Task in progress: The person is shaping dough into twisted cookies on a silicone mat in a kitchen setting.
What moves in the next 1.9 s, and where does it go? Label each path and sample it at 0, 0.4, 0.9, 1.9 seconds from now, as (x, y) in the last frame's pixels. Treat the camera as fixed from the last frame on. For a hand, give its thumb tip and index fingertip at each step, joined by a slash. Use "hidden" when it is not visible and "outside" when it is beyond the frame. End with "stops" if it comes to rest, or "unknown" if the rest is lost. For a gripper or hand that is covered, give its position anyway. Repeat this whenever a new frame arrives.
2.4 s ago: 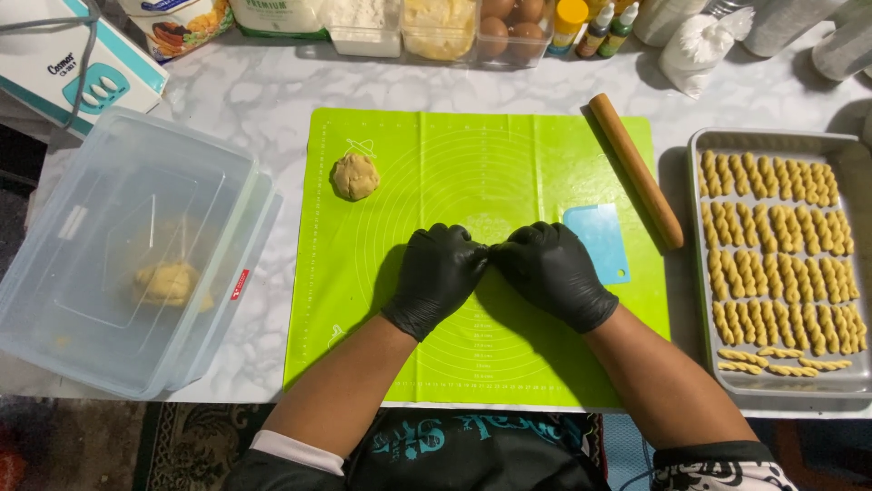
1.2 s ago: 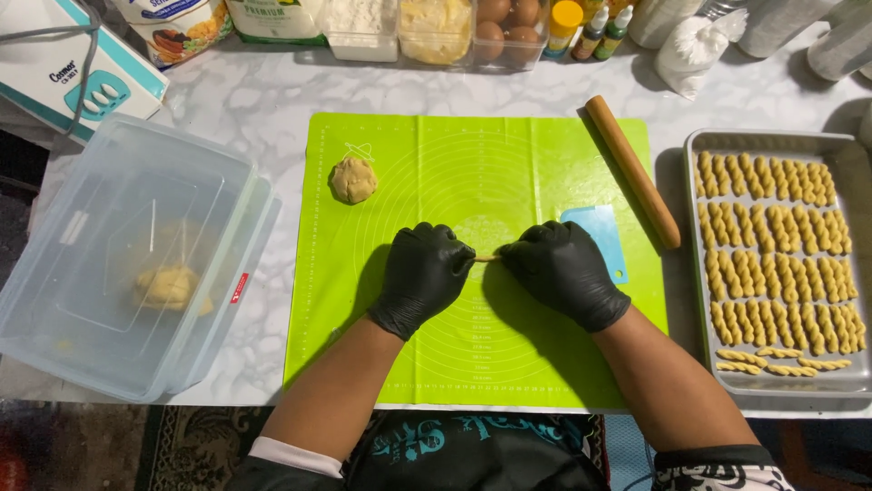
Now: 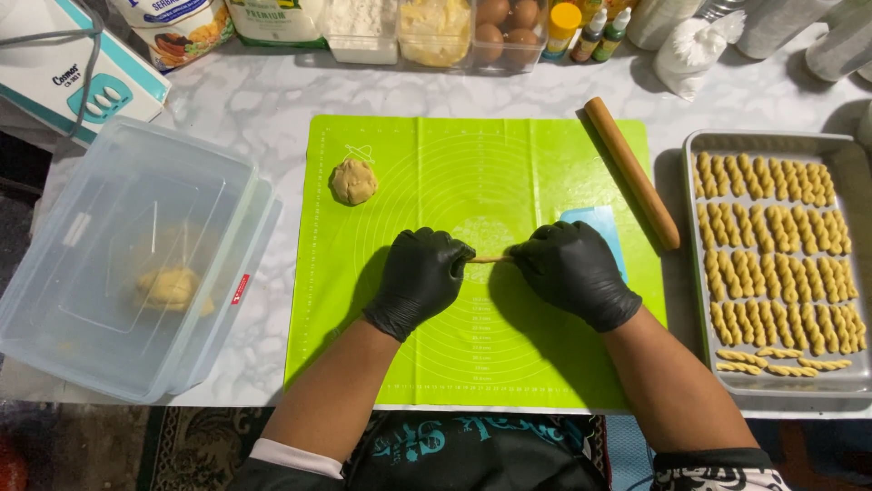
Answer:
left hand: (458, 258)/(460, 260) (467, 260)/(470, 257) (477, 261)/(472, 261) (493, 253)/(478, 268)
right hand: (520, 262)/(518, 258) (510, 259)/(511, 259) (505, 261)/(508, 264) (489, 257)/(484, 259)

